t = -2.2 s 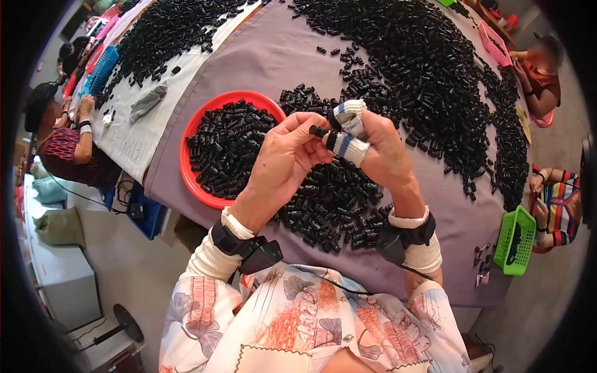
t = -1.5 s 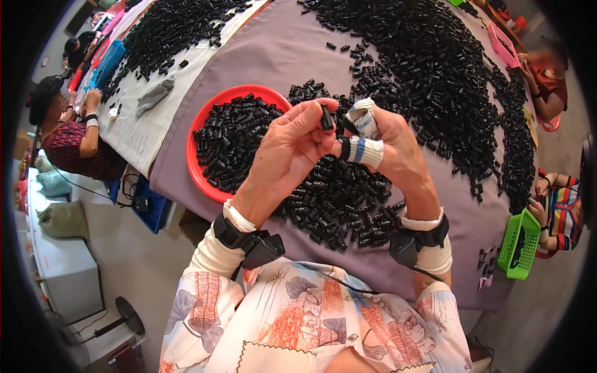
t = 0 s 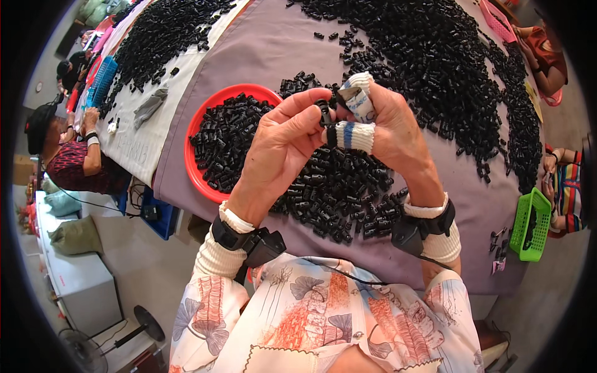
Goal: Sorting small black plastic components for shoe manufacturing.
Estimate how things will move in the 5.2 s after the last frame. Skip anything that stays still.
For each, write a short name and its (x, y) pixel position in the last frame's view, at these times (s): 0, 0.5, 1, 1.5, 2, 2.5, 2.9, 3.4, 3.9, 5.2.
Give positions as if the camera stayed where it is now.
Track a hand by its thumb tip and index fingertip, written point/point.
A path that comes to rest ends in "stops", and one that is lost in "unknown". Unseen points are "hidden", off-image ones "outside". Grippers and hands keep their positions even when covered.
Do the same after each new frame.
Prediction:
small metal trimming blade: (350, 94) (350, 97) (337, 108) (335, 112) (335, 111) (335, 109) (336, 115) (330, 110) (339, 106) (379, 108)
small black plastic component: (325, 113) (323, 113) (327, 120) (327, 121) (325, 119) (326, 120) (328, 122) (324, 120) (306, 118) hidden
left hand: (314, 105)/(328, 94) (307, 107)/(324, 92) (313, 111)/(330, 94) (314, 109)/(331, 98) (314, 108)/(330, 98) (311, 109)/(330, 96) (315, 110)/(332, 99) (311, 108)/(326, 97) (289, 110)/(301, 101) (335, 155)/(343, 144)
right hand: (331, 129)/(341, 108) (331, 134)/(343, 112) (326, 144)/(341, 129) (326, 145)/(339, 134) (325, 142)/(338, 133) (324, 143)/(339, 133) (326, 144)/(340, 134) (320, 144)/(338, 132) (319, 136)/(330, 128) (364, 127)/(371, 132)

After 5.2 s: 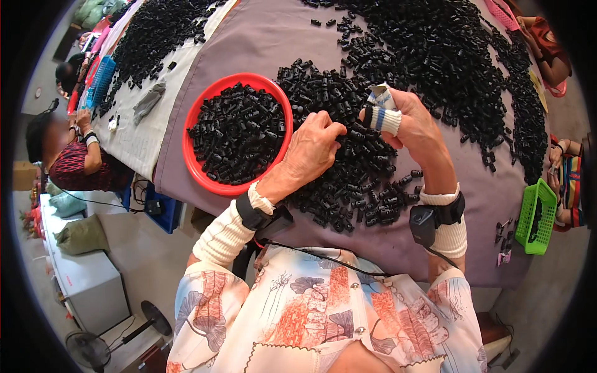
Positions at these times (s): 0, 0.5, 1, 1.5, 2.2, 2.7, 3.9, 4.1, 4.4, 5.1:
small metal trimming blade: (377, 92) (367, 97) (359, 86) (359, 79) (344, 83) (355, 74) (351, 80) (349, 83) stops
small black plastic component: hidden (338, 131) (332, 110) (324, 94) (312, 94) (317, 94) (323, 96) (323, 97) (325, 95) (327, 102)
left hand: (334, 143)/(342, 131) (330, 135)/(329, 128) (324, 110)/(326, 96) (308, 93)/(318, 74) (295, 93)/(314, 71) (299, 87)/(309, 74) (301, 83)/(320, 77) (305, 86)/(322, 79) (308, 86)/(322, 78) (316, 87)/(325, 82)
right hand: (362, 112)/(369, 117) (354, 116)/(361, 121) (337, 114)/(341, 106) (326, 109)/(334, 94) (317, 126)/(337, 109) (324, 110)/(337, 96) (324, 114)/(333, 103) (323, 115)/(332, 105) (325, 110)/(332, 105) (330, 112)/(331, 106)

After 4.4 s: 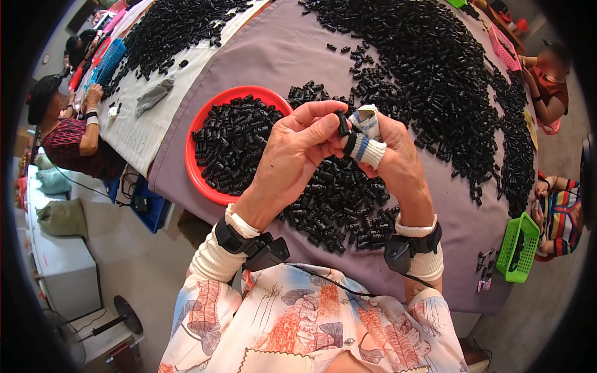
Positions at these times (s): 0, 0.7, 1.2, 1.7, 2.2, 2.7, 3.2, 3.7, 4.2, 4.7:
small metal trimming blade: (365, 115) (362, 117) (361, 117) (353, 121) stops
left hand: (329, 113)/(341, 107) (336, 115)/(344, 111) (330, 114)/(343, 107) (334, 113)/(348, 111) stops
right hand: (341, 138)/(345, 133) (344, 140)/(344, 134) (341, 145)/(348, 138) (338, 155)/(346, 144) (336, 155)/(348, 150) (338, 155)/(353, 144) (336, 155)/(352, 147) stops

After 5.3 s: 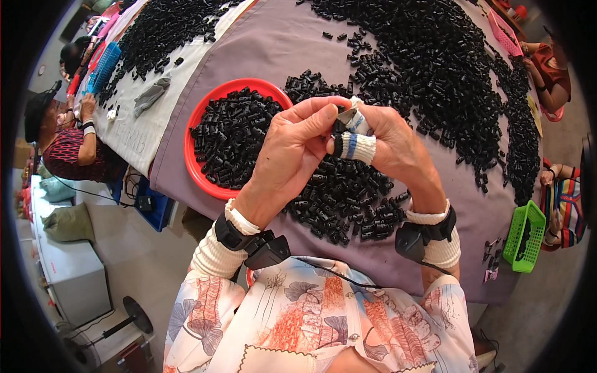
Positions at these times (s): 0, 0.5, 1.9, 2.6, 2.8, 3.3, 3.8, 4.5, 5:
small metal trimming blade: (347, 116) (353, 107) (368, 100) (377, 90) (370, 90) (361, 95) (360, 102) (358, 106) (358, 100)
small black plastic component: hidden hidden (326, 109) (351, 99) (347, 99) (350, 103) (350, 112) (350, 117) (348, 111)
left hand: (327, 103)/(344, 101) (334, 117)/(341, 110) (317, 108)/(333, 101) (330, 82)/(348, 83) (330, 84)/(350, 81) (333, 87)/(353, 85) (337, 90)/(355, 89) (345, 95)/(356, 94) (335, 95)/(352, 93)
right hand: (329, 150)/(341, 136) (333, 144)/(339, 128) (352, 124)/(350, 110) (352, 116)/(359, 103) (348, 115)/(356, 107) (341, 133)/(358, 118) (341, 137)/(361, 125) (342, 134)/(353, 127) (339, 137)/(355, 129)

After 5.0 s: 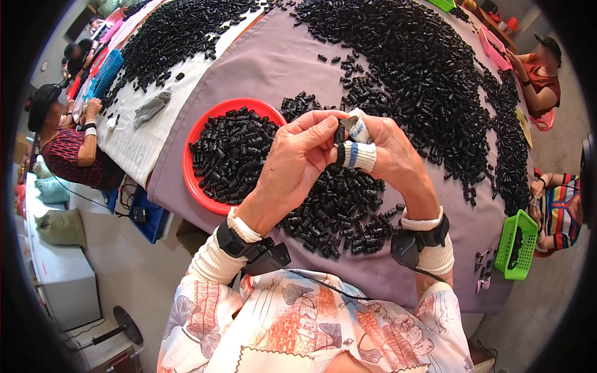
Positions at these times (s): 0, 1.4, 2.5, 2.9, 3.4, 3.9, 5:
small metal trimming blade: (349, 122) (346, 126) (340, 127) (340, 129) (338, 132) (345, 120) (355, 122)
small black plastic component: (340, 132) (336, 137) (330, 135) (332, 137) (330, 142) (332, 129) (221, 144)
left hand: (328, 117)/(343, 115) (326, 119)/(340, 118) (315, 118)/(333, 117) (318, 119)/(336, 118) (322, 122)/(336, 120) (324, 129)/(333, 118) (217, 137)/(225, 130)

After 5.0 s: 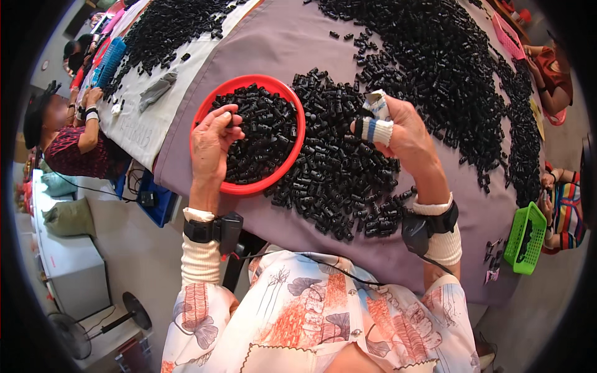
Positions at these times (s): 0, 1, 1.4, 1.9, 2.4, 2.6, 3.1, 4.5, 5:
small metal trimming blade: (373, 98) (352, 105) (364, 106) (364, 108) (357, 112) (356, 114) (360, 110) (381, 98) (383, 93)
small black plastic component: hidden (313, 125) (346, 120) (347, 119) (351, 121) (350, 124) (310, 114) hidden hidden
small black plastic component: hidden hidden hidden hidden hidden hidden hidden (351, 116) (352, 102)
left hand: (226, 114)/(234, 107) (299, 108)/(316, 109) (335, 110)/(351, 106) (331, 106)/(350, 98) (339, 108)/(353, 101) (340, 110)/(353, 104) (299, 107)/(306, 97) (352, 122)/(352, 102) (344, 109)/(348, 83)
right hand: (354, 123)/(365, 121) (333, 140)/(343, 117) (341, 133)/(347, 105) (345, 140)/(357, 128) (345, 144)/(355, 133) (344, 145)/(353, 134) (344, 136)/(355, 128) (364, 123)/(364, 109) (358, 118)/(363, 105)

